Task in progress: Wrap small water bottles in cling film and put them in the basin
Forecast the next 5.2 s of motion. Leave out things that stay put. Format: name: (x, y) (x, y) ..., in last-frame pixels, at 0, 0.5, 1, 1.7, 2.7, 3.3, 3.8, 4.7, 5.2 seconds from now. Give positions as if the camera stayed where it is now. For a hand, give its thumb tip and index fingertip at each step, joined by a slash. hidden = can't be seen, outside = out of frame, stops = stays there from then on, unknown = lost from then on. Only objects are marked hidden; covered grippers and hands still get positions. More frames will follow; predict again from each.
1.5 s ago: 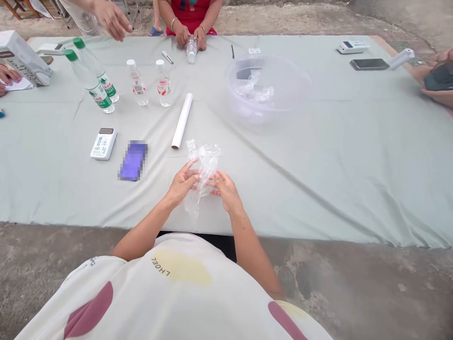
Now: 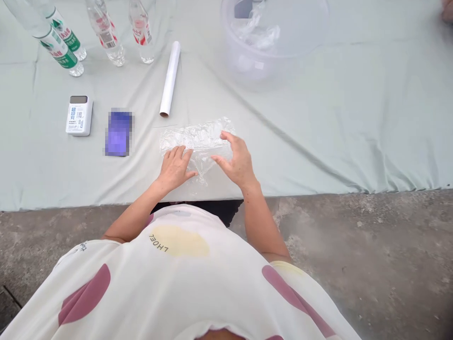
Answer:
small water bottle with red label: (142, 28) (142, 28) (142, 28) (142, 28) hidden (182, 137) (176, 153) (182, 156) (198, 148)
clear cling film sheet: (200, 149) (200, 150) (200, 152) (197, 153) (204, 149) (204, 149) (204, 149) (208, 151) (216, 148)
left hand: (193, 173)/(193, 152) (179, 184)/(186, 148) (174, 185)/(187, 148) (175, 182)/(188, 146) unknown
right hand: (216, 153)/(219, 134) (251, 172)/(244, 173) (190, 172)/(187, 150) (221, 167)/(222, 150) (253, 169)/(257, 154) (187, 159)/(196, 136) (172, 167)/(181, 146) (174, 146)/(177, 149) (206, 141)/(202, 138)

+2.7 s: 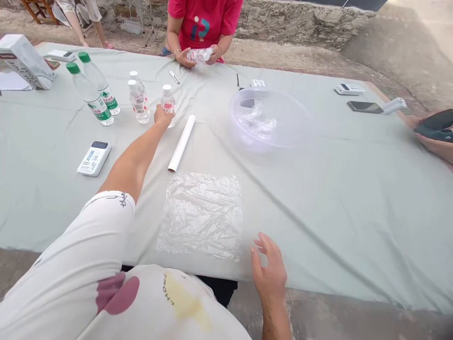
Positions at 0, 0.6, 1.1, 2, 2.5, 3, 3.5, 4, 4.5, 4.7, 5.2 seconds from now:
small water bottle with red label: hidden (183, 202) (174, 212) (179, 218) (197, 213) (222, 222) (238, 226) (236, 219) (207, 241) (198, 228) (198, 182)
clear cling film sheet: (202, 215) (202, 215) (202, 215) (208, 220) (217, 217) (228, 219) (238, 222) (239, 216) (207, 240) (198, 228) (198, 182)
right hand: (255, 247)/(259, 232) (185, 223)/(198, 199) (168, 224)/(182, 202) (175, 203)/(177, 204) (208, 206)/(204, 201) (224, 207)/(226, 196) (251, 221)/(253, 212) (238, 227)/(236, 215) (247, 225)/(237, 209) (225, 231)/(231, 211) (207, 160)/(213, 154)

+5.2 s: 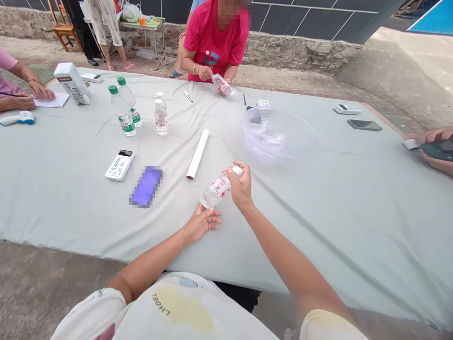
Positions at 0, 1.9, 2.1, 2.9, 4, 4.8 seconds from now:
small water bottle with red label: (219, 188) (225, 130) stops
clear cling film sheet: (219, 188) (225, 130) stops
clear cling film sheet: hidden hidden hidden (230, 206) (216, 211) (215, 215)
left hand: (212, 205)/(213, 202) (205, 172)/(204, 170) (207, 188)/(206, 188) (226, 193)/(219, 183) (173, 187)/(169, 178) (194, 241)/(201, 210)
right hand: (228, 168)/(233, 163) (269, 142)/(269, 140) (270, 135)/(269, 134) (269, 220)/(266, 211) (252, 224)/(247, 225) (232, 207)/(228, 200)

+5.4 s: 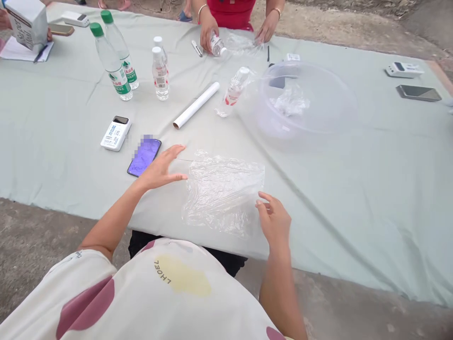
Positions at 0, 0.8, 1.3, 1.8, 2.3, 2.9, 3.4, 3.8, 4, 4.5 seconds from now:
small water bottle with red label: (161, 75) (162, 90) (197, 178) (202, 189) (205, 189) (206, 188) (208, 188) stops
left hand: (186, 175)/(185, 148) (167, 100)/(159, 92) (199, 177)/(195, 175) (184, 183)/(184, 179) (185, 181)/(186, 185) (194, 177)/(193, 173) (195, 167)/(190, 172) (191, 171)/(190, 174) (192, 181)/(192, 175) (194, 176)/(194, 174)
right hand: (259, 201)/(257, 194) (269, 229)/(268, 220) (210, 201)/(218, 183) (199, 195)/(209, 182) (205, 196)/(211, 185) (206, 196)/(211, 185) (206, 196)/(214, 181) stops

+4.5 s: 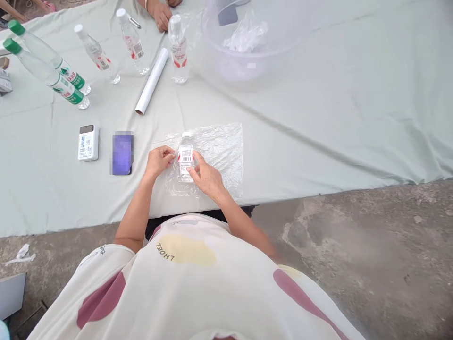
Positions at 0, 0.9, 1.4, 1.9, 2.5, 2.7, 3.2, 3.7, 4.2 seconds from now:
small water bottle with red label: (186, 158) (205, 154) (214, 159) (220, 160) (232, 160) (244, 157) (244, 171) (221, 151) (186, 151)
clear cling film sheet: (209, 159) (225, 156) (225, 160) (229, 164) (233, 158) (245, 155) (244, 171) (223, 148) (184, 151)
left hand: (174, 157)/(175, 155) (214, 165)/(219, 168) (239, 176)/(240, 173) (239, 232)/(252, 232) (228, 178)/(233, 171) (248, 191)/(251, 190) (230, 191)/(228, 173) (192, 155)/(205, 158) (163, 146)/(170, 148)
right hand: (189, 168)/(192, 152) (228, 165)/(219, 162) (223, 134)/(219, 136) (250, 117)/(246, 113) (262, 141)/(257, 139) (254, 144)/(257, 139) (242, 152)/(245, 142) (228, 143)/(235, 125) (197, 136)/(198, 123)

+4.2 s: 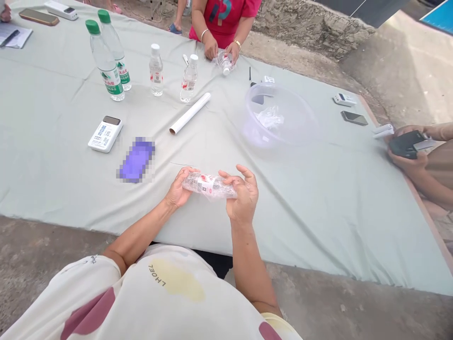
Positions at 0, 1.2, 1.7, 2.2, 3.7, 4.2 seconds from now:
small water bottle with red label: (210, 185) (222, 104) stops
clear cling film sheet: (210, 185) (222, 104) stops
clear cling film sheet: hidden hidden hidden hidden (201, 186) (213, 206)
left hand: (189, 170)/(193, 174) (195, 173)/(197, 167) (196, 173)/(198, 168) (198, 175)/(201, 172) (195, 174)/(193, 174) (203, 187)/(196, 188)
right hand: (234, 181)/(236, 169) (253, 72)/(248, 83) (277, 110)/(279, 103) (265, 98)/(261, 105) (223, 196)/(220, 197) (229, 191)/(224, 196)

